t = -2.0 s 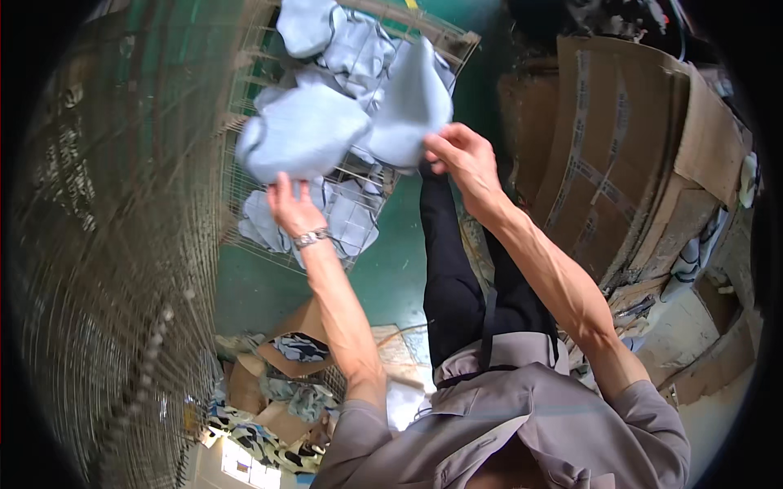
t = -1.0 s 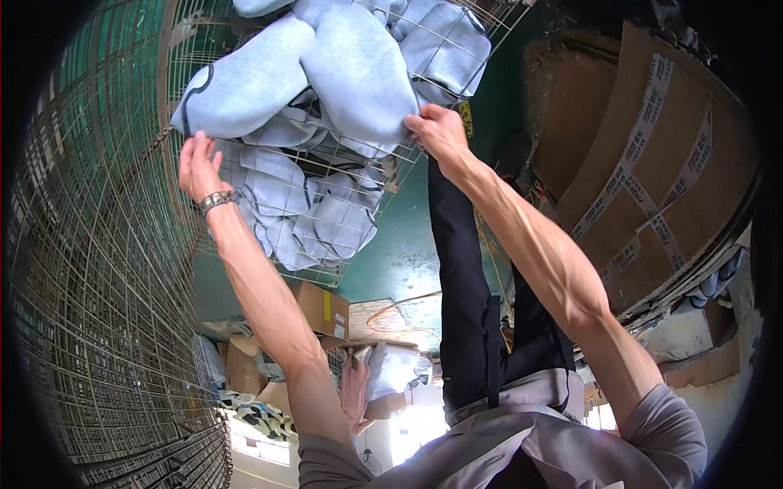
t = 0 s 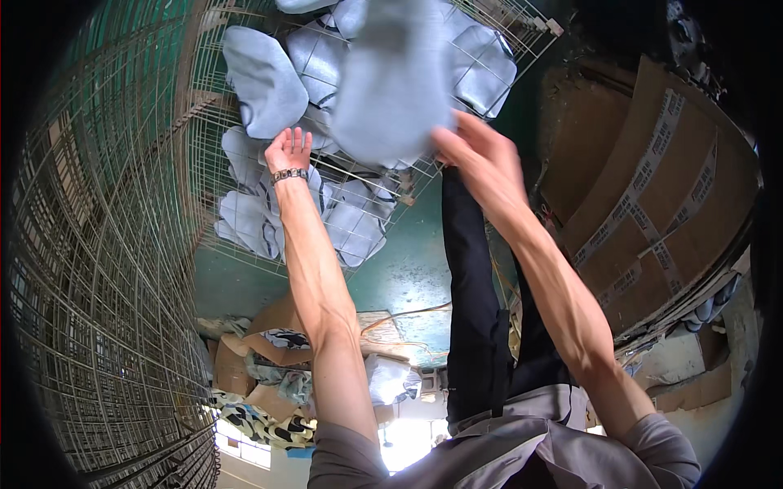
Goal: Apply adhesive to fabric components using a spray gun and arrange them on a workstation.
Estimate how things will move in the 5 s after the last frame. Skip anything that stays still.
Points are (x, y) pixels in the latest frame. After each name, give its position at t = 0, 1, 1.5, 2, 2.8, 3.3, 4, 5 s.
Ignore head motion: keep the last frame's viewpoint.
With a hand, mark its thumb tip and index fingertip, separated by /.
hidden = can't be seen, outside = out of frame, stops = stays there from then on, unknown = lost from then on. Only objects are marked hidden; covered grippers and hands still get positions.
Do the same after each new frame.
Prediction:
grey fabric piece with black trim: (391, 86) (336, 52) stops
bunch of grey fabric pieces: hidden hidden (724, 313) (720, 315) (727, 346) hidden (395, 127) (380, 118)
grey fabric piece with black trim: hidden hidden (698, 348) (692, 346) (701, 409) (713, 411) (578, 30) (471, 26)
left hand: (280, 133)/(283, 130) (367, 166)/(350, 168) (654, 277)/(653, 260) (719, 310)/(718, 284) (704, 352)/(711, 339) unknown
right hand: (441, 130)/(437, 118) (510, 249)/(508, 235) (622, 324)/(617, 306) (675, 333)/(670, 322) (683, 414)/(687, 408) (687, 447)/(696, 440) (639, 76)/(628, 68) (423, 156)/(410, 147)

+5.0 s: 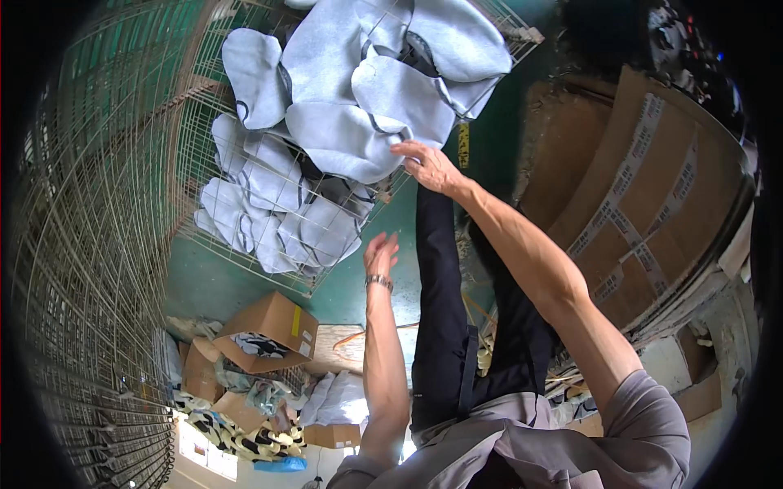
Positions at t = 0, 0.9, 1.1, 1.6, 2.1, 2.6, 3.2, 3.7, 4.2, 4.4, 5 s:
large bunch of grey fabric pieces: (542, 404) (542, 404) (542, 404) (542, 404) (542, 404) (543, 400) (556, 451) (473, 427) (216, 222) (242, 204) (236, 199)
left hand: (395, 237)/(387, 235) (474, 298)/(462, 270) (536, 319)/(535, 292) (405, 340)/(404, 333) (521, 408)/(524, 396) (553, 402)/(552, 393) (552, 466)/(558, 453) (394, 463)/(405, 442) (217, 261)/(232, 244) (238, 238)/(259, 235) (240, 239)/(244, 266)
right hand: (406, 162)/(393, 153) (504, 372)/(504, 369) (518, 383)/(519, 380) (475, 387)/(477, 378) (509, 408)/(507, 396) (527, 416)/(528, 411) (529, 469)/(536, 463) (485, 474)/(486, 463) (264, 244)/(285, 237) (338, 251)/(348, 255) (424, 326)/(425, 321)

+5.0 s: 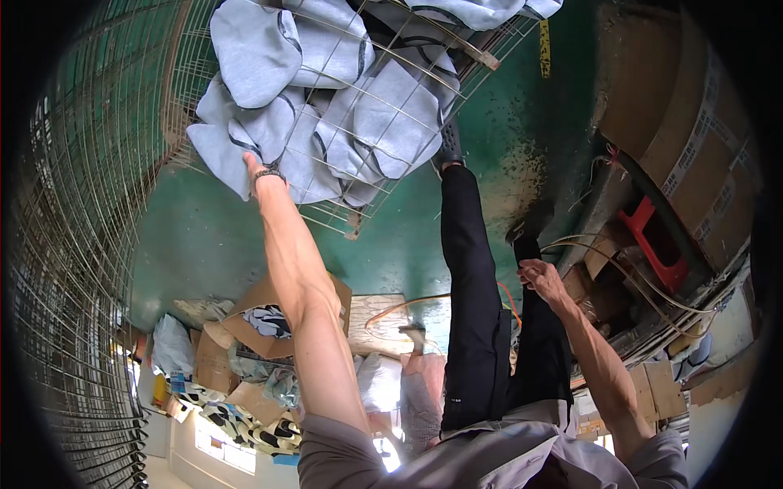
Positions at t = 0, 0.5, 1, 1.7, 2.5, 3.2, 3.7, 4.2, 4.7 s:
large bunch of grey fabric pieces: (251, 104) (247, 105) (280, 91) stops
bunch of three grey fabric pieces: (634, 354) (634, 354) (634, 354) (634, 354) (659, 408) (620, 430) (362, 121) (406, 136) (406, 136)
left hand: (253, 148)/(255, 194) (242, 149)/(216, 160) (461, 171)/(448, 147) (655, 364)/(659, 346) (664, 407)/(672, 399) (446, 446)/(412, 438) (347, 201)/(352, 197) (423, 200)/(407, 189) (511, 192)/(484, 160)
right hand: (526, 268)/(522, 263) (503, 273)/(497, 267) (526, 323)/(521, 309) (610, 376)/(606, 357) (634, 427)/(639, 423) (675, 402)/(673, 381) (408, 138)/(416, 142) (545, 225)/(543, 219) (628, 290)/(621, 274)

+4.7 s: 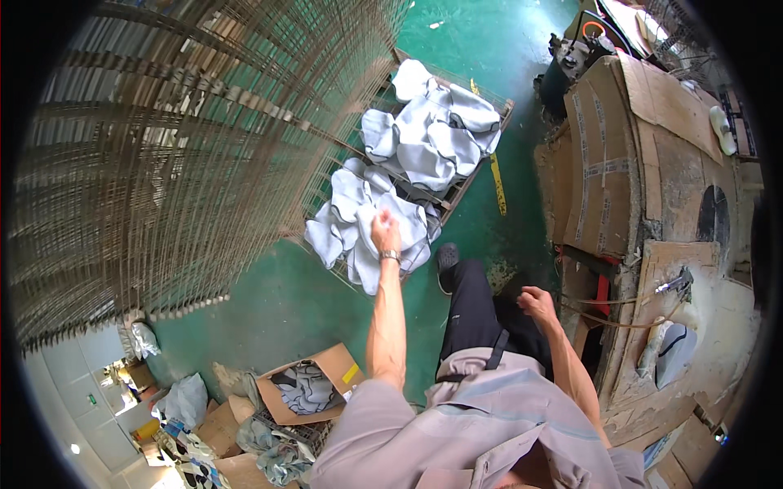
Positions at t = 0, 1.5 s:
left hand: (391, 216)/(385, 210) (295, 149)/(286, 137)
right hand: (525, 294)/(523, 289) (533, 353)/(529, 350)

